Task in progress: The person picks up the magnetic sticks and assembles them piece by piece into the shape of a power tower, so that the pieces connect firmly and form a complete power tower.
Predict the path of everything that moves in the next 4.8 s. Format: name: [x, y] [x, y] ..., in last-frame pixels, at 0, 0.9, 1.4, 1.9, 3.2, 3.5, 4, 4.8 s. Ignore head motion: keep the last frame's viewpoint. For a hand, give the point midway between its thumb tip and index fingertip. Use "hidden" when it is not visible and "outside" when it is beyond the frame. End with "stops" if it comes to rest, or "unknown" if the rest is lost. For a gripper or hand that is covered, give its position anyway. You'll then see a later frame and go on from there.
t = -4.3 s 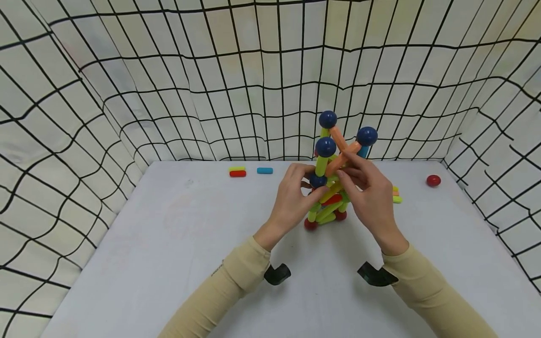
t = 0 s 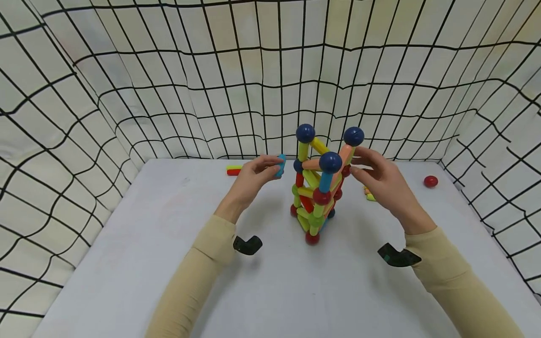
short blue magnetic stick: [281, 166] [313, 150] [319, 147] [323, 136] [323, 136] [323, 136] [323, 136] [327, 127]
short red magnetic stick: [234, 173] [234, 173] [234, 173] [234, 173] [234, 173] [235, 173] [236, 173] [260, 168]
left hand: [269, 164] [296, 150] [303, 147] [302, 165] [262, 152] [234, 159] [226, 171] [249, 166]
right hand: [340, 159] [331, 166] [332, 166] [332, 166] [343, 163] [339, 158] [336, 160] [330, 157]

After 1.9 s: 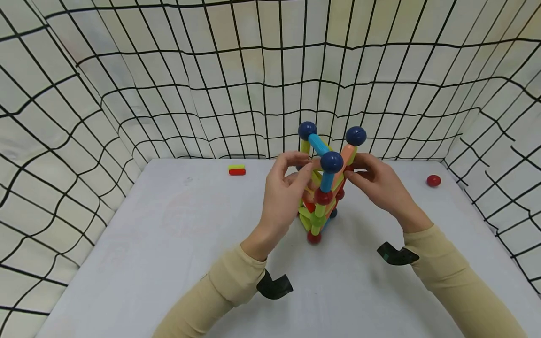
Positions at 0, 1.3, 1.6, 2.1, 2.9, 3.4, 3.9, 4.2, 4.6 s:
short blue magnetic stick: [319, 145] [319, 145] [319, 145] [319, 145] [328, 126] [331, 131] stops
short red magnetic stick: [238, 173] [238, 173] [237, 173] [237, 172] [262, 168] [288, 160] [310, 148] [312, 147] [318, 145]
left hand: [303, 164] [263, 152] [236, 159] [227, 171] [251, 165] [277, 158] [296, 148] stops
right hand: [334, 165] [345, 162] [340, 157] [338, 159] [332, 156] [334, 159] [336, 165] stops

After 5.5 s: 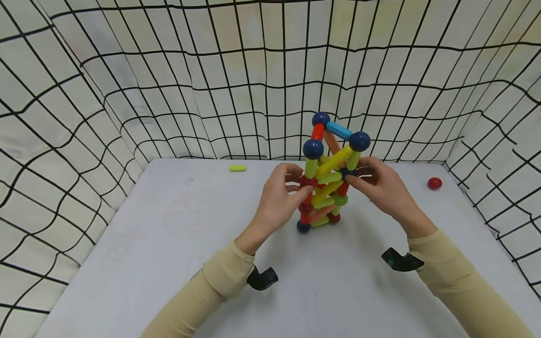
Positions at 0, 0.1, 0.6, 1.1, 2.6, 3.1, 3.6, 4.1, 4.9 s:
magnetic stick and ball tower: [327, 176] [324, 173] [315, 178] stops
short blue magnetic stick: [339, 131] [341, 130] [336, 142] stops
short lime green magnetic stick: [238, 168] [238, 168] [238, 168] [238, 168] [255, 176] [282, 155] [296, 145] [301, 145] [308, 141]
left hand: [296, 179] [291, 175] [281, 158] [241, 162] [245, 176] [271, 156] [283, 146] [286, 146] [294, 142]
right hand: [337, 171] [337, 173] [322, 191] [337, 165] [333, 165] stops

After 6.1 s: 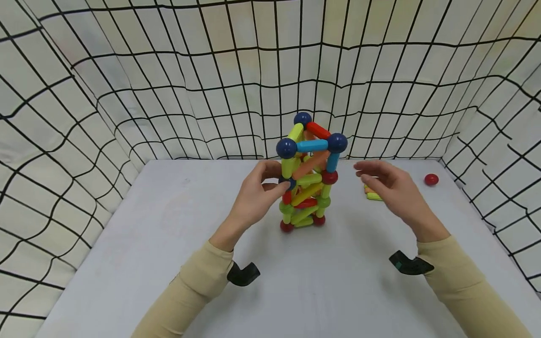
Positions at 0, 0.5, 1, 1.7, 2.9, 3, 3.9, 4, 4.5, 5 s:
long lime green magnetic stick: [376, 197] [376, 197] [376, 197] [385, 203] [308, 103] [307, 102] [307, 100] stops
right hand: [349, 171] [401, 172] [382, 185] [373, 203] [301, 107] [299, 108] [297, 104] [297, 103] [298, 100] [331, 122]

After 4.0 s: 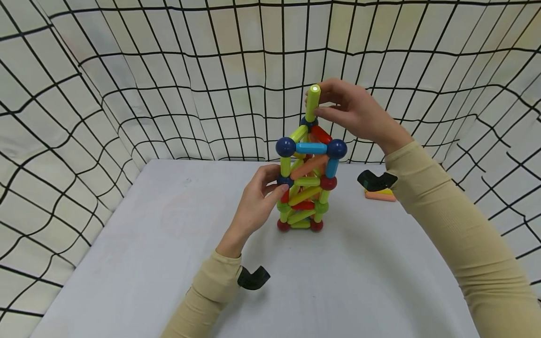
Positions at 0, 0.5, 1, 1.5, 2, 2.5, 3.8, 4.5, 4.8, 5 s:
long orange magnetic stick: [380, 197] [380, 197] [380, 197] [380, 197] [380, 196] [380, 197] [360, 131] [331, 116] stops
right hand: [303, 106] [304, 103] [334, 126] [369, 183] [372, 196] [374, 196] [350, 134] [323, 121] stops

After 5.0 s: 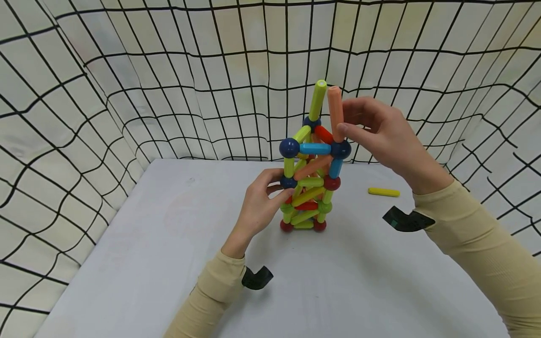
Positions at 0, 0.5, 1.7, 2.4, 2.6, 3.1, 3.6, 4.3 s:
magnetic stick and ball tower: [310, 177] [310, 177] [310, 177] [309, 177] [310, 177] [318, 174] [323, 169] [324, 170]
short blue magnetic stick: [315, 148] [315, 148] [315, 148] [314, 149] [314, 149] [324, 145] stops
short red magnetic stick: [325, 134] [325, 134] [325, 134] [323, 135] [324, 134] [332, 131] [337, 127] [332, 125]
short lime green magnetic stick: [303, 134] [303, 134] [303, 134] [301, 134] [301, 134] [309, 131] [314, 128] [314, 127]
long lime green magnetic stick: [318, 100] [318, 100] [318, 100] [317, 100] [317, 100] [324, 97] [329, 94] [330, 94]
long orange magnetic stick: [336, 114] [336, 114] [336, 114] [334, 114] [335, 114] [345, 110] [350, 106] [351, 106]
long yellow magnetic stick: [384, 192] [384, 192] [384, 192] [384, 192] [381, 193] [374, 200] [368, 186] [348, 145]
left hand: [281, 182] [281, 182] [280, 182] [286, 199] [286, 200] [293, 198] [297, 194] [297, 194]
right hand: [327, 120] [362, 124] [381, 177] [377, 189] [373, 194] [363, 203] [353, 189] [326, 154]

